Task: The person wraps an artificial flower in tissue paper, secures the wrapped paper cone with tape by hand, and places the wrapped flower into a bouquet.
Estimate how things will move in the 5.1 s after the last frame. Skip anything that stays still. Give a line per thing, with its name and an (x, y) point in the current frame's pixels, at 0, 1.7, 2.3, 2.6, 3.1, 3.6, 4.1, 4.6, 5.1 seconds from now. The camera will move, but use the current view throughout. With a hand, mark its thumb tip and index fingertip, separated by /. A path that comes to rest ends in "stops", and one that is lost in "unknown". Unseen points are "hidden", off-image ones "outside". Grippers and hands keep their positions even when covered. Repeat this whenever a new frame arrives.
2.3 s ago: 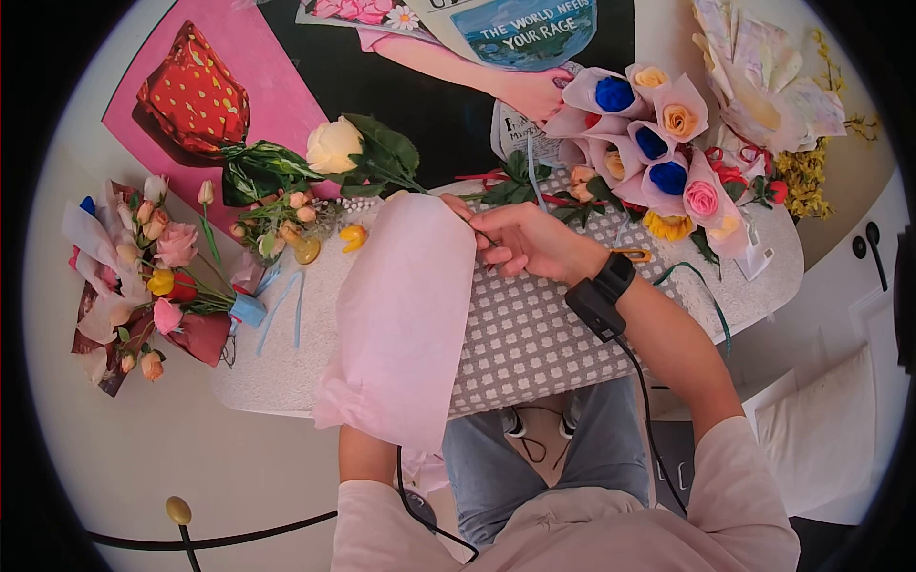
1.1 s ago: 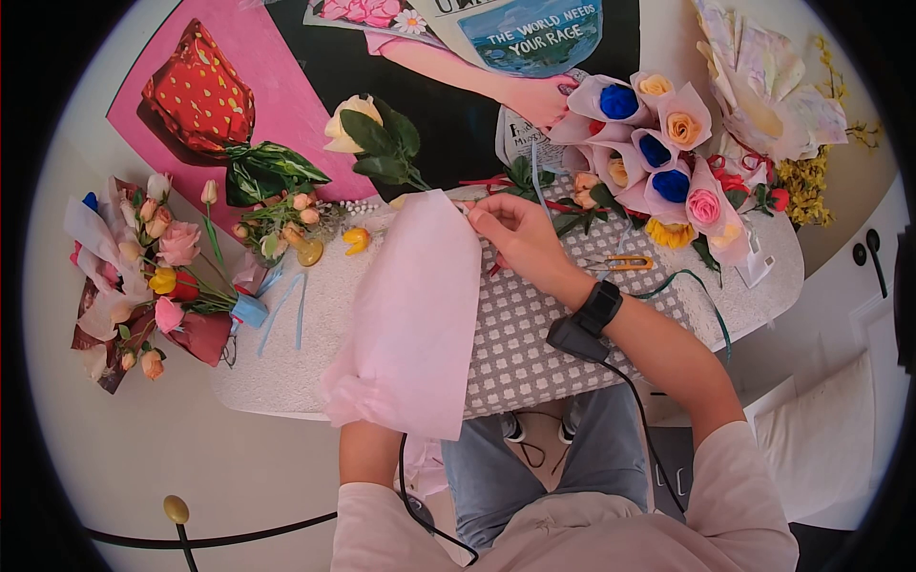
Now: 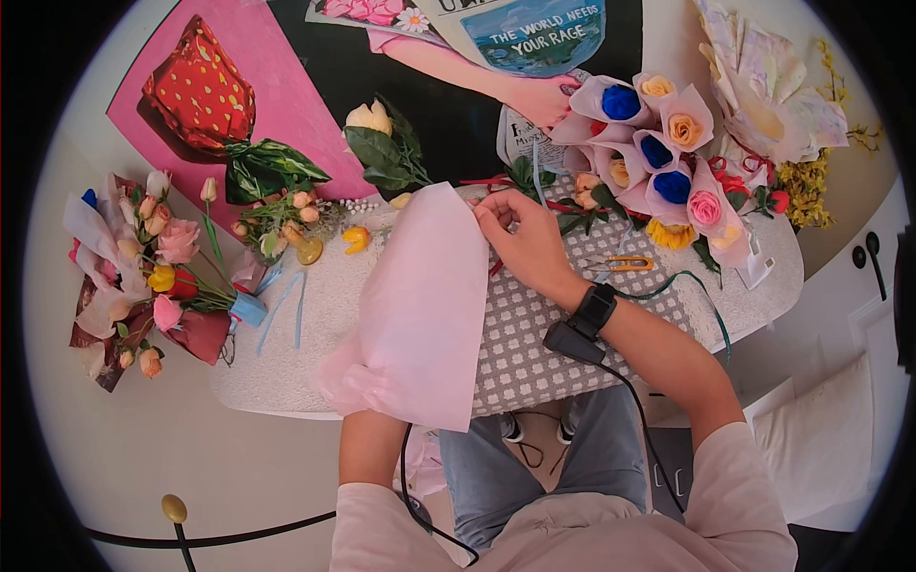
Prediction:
pale pink tissue paper: (417, 312) (523, 166) (523, 131) (526, 156) (538, 202) (502, 195) (470, 297) (488, 311) (441, 267)
cream artificial rose with leaves: (382, 143) (373, 135) (351, 120) (355, 113) (383, 102) (361, 80) (327, 112) (463, 104) (375, 82)
right hand: (479, 213)/(481, 208) (531, 178)/(546, 159) (615, 106)/(609, 113) (621, 109)/(625, 102) (636, 114)/(618, 102) (613, 107)/(582, 106) (612, 150)/(545, 153) (472, 216)/(452, 202) (501, 175)/(476, 178)

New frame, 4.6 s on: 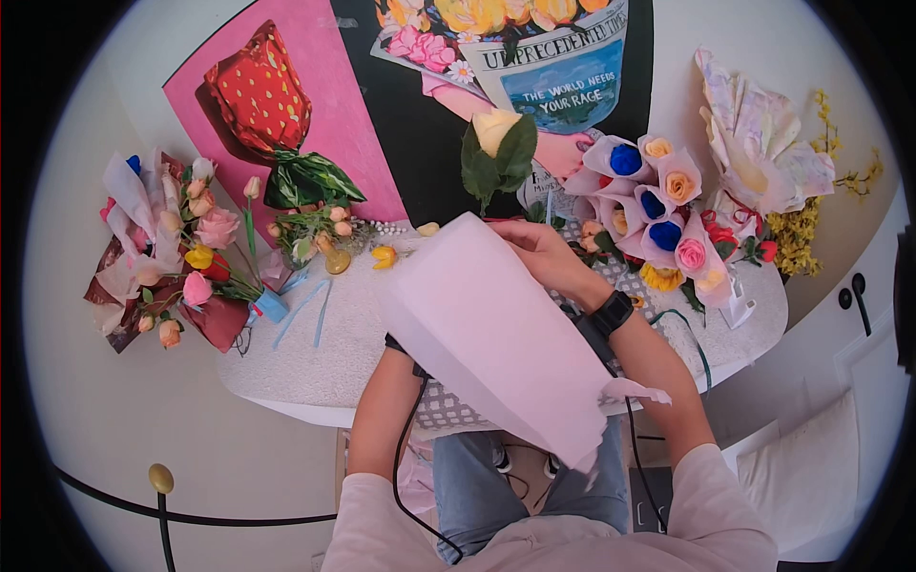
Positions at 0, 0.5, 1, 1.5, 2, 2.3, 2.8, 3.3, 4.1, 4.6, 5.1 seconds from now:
pale pink tissue paper: (497, 332) (461, 288) (427, 237) (519, 224) (495, 270) (497, 276) (493, 269) (495, 262) (480, 277) (487, 271) (500, 266)
cream artificial rose with leaves: (495, 152) (424, 122) (439, 72) (505, 153) (532, 357) (527, 347) (528, 330) (531, 323) (537, 343) (540, 341) (560, 336)
left hand: (467, 263)/(476, 254) (439, 248)/(445, 239) (382, 164)/(380, 163) (408, 217)/(401, 221) (438, 333)/(434, 326) (437, 337)/(432, 333) (440, 336)/(434, 335) (442, 320)/(438, 318) (444, 352)/(443, 349) (446, 348)/(441, 344) (456, 351)/(455, 347)
right hand: (494, 246)/(478, 233) (521, 215)/(500, 215) (524, 233)/(530, 283) (569, 185)/(504, 208) (528, 239)/(520, 238) (529, 249)/(525, 238) (519, 244)/(519, 226) (534, 260)/(533, 237) (499, 236)/(499, 228) (506, 219)/(496, 208) (515, 215)/(505, 203)

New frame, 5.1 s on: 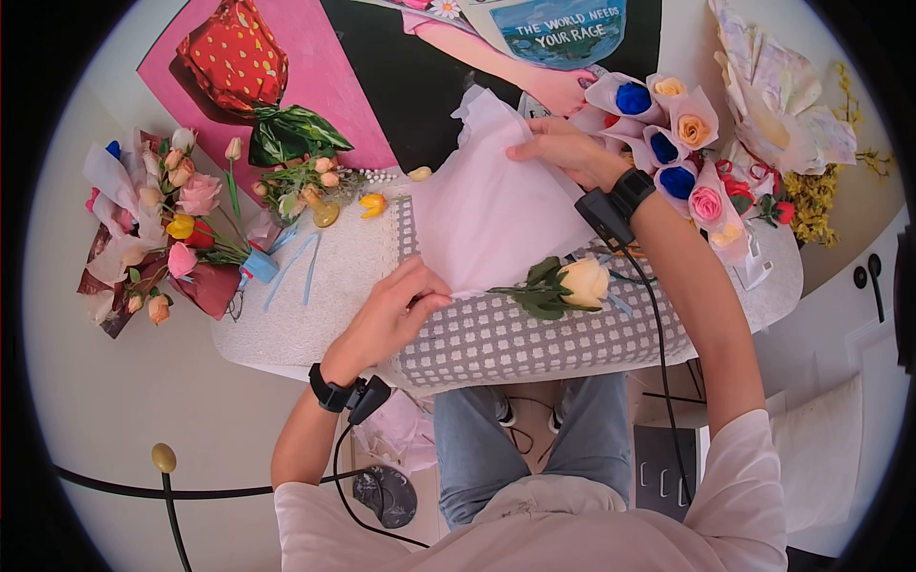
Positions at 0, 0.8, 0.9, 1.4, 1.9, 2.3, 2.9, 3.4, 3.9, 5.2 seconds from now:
pale pink tissue paper: (494, 209) (498, 196) (499, 197) (502, 192) (510, 200) (508, 226) (494, 190) (487, 264) (460, 200) (468, 200)
cream artificial rose with leaves: (561, 287) (555, 282) (559, 285) (555, 265) (548, 275) (550, 312) (555, 311) (551, 305) (548, 310) (549, 315)
left hand: (446, 304)/(444, 299) (425, 292)/(463, 277) (427, 293)/(465, 278) (440, 283)/(454, 265) (437, 285)/(451, 269) (446, 295)/(447, 288) (452, 304)/(453, 298) (449, 307)/(449, 302) stops
right hand: (510, 154)/(500, 143) (520, 141)/(511, 131) (522, 141)/(513, 130) (526, 145)/(519, 136) (536, 173)/(535, 163) (543, 196)/(549, 163) (462, 276)/(465, 261) (448, 267)/(446, 246) (486, 297)/(478, 261) (482, 306)/(484, 260)

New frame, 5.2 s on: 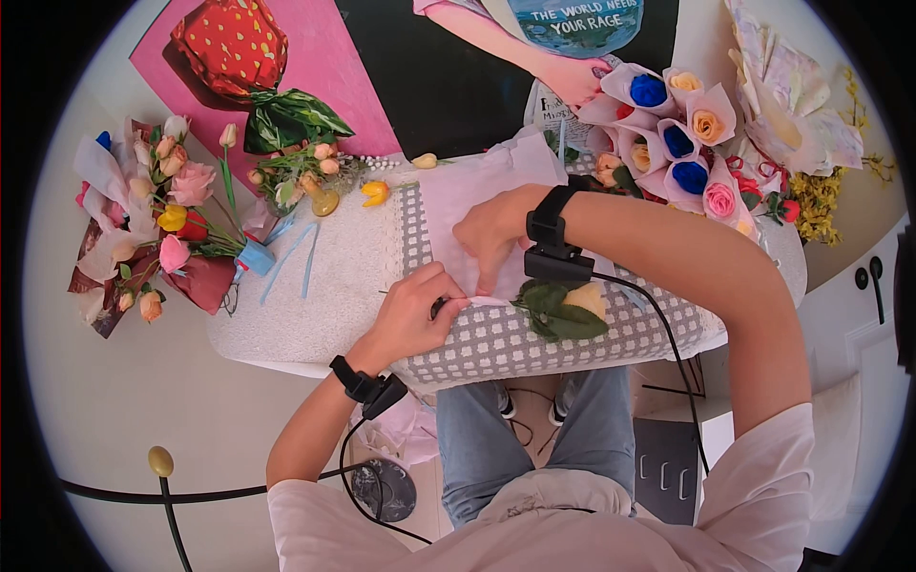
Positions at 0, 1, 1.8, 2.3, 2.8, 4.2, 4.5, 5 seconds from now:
pale pink tissue paper: (479, 189) (476, 189) (478, 190) (479, 188) (480, 188) (490, 232) stops
cream artificial rose with leaves: (563, 309) (571, 301) (565, 293) (563, 289) (565, 290) (565, 277) stops
left hand: (458, 304)/(457, 300) (450, 309)/(468, 307) (437, 312)/(469, 301) stops
right hand: (493, 299)/(494, 251) (502, 297)/(486, 250) (502, 298)/(487, 250) (501, 298)/(485, 250) (501, 298)/(485, 250) (508, 206)/(495, 175) (487, 188)/(472, 156) (485, 178)/(481, 156)

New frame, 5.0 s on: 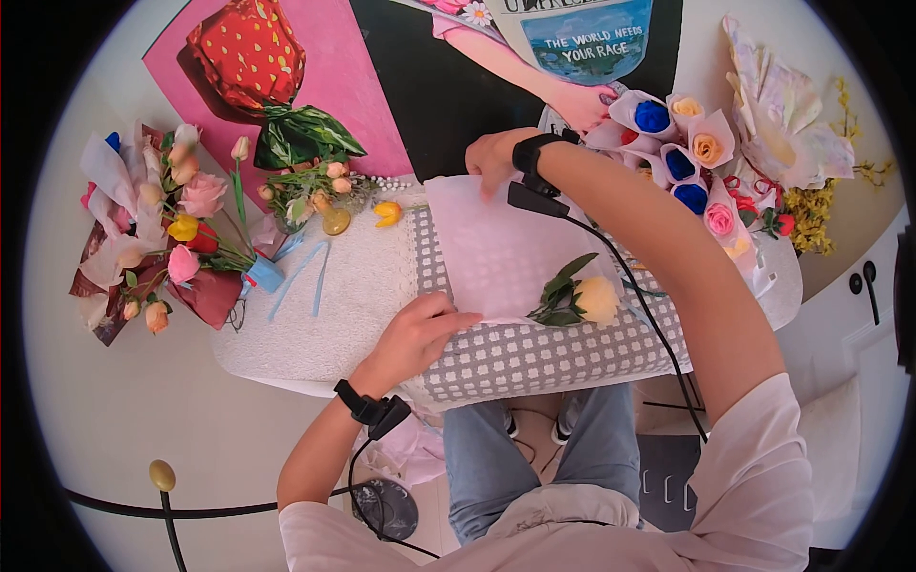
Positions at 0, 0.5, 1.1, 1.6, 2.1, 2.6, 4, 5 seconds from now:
pale pink tissue paper: (501, 249) (509, 237) (501, 216) (480, 199) (560, 143) (548, 118) (560, 115) (568, 113)
cream artificial rose with leaves: (575, 299) (575, 298) (570, 283) (546, 198) hidden hidden hidden hidden
left hand: (452, 332)/(475, 320) (452, 330)/(476, 319) (449, 327)/(470, 313) (436, 271)/(407, 230) (432, 189)/(444, 165) (411, 166)/(432, 135) (427, 158)/(430, 150) (441, 164)/(447, 160)
right hand: (497, 201)/(491, 180) (498, 183)/(491, 165) (502, 160)/(492, 131) (564, 162)/(558, 153) (645, 174)/(638, 160) (642, 146)/(611, 131) (585, 171)/(588, 161) (594, 168)/(598, 156)

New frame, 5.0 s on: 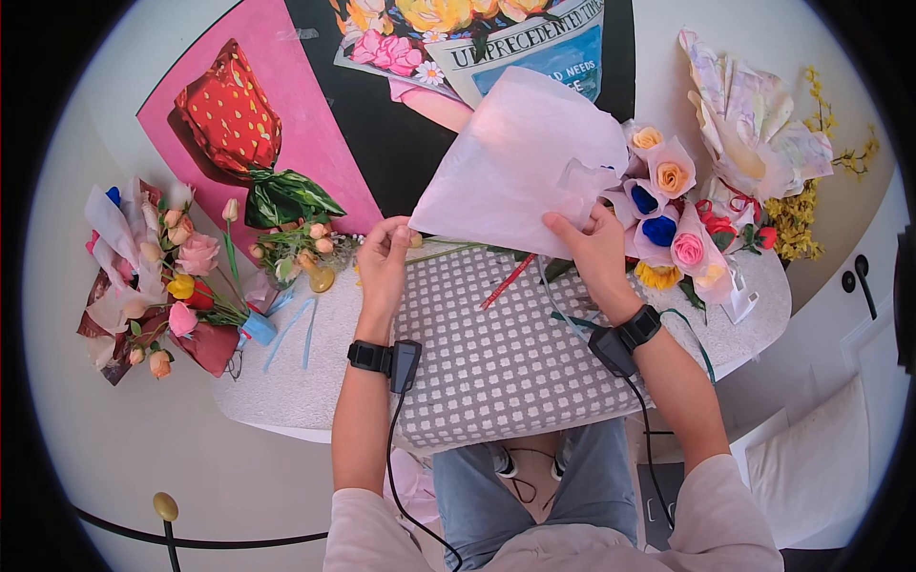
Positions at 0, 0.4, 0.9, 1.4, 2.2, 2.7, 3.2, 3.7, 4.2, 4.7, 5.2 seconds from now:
pale pink tissue paper: (521, 164) (522, 166) (524, 170) (525, 176) (525, 167) (524, 174) (523, 178) (521, 185) (525, 190) (472, 176) (492, 187)
left hand: (405, 226)/(412, 222) (413, 230)/(419, 225) (412, 230)/(423, 225) (415, 233)/(426, 232) (424, 239)/(424, 227) (418, 234)/(419, 228) (413, 233)/(418, 229) (409, 233)/(414, 228) (404, 233)/(409, 226) (400, 233)/(407, 226) (386, 240)/(389, 226)
right hand: (550, 217)/(555, 204) (552, 214)/(557, 200) (554, 213)/(560, 200) (555, 214)/(560, 199) (559, 211)/(564, 200) (554, 216)/(560, 204) (548, 218)/(552, 202) (548, 219)/(553, 202) (543, 226)/(551, 214) (511, 228)/(531, 162) (529, 221)/(532, 141)

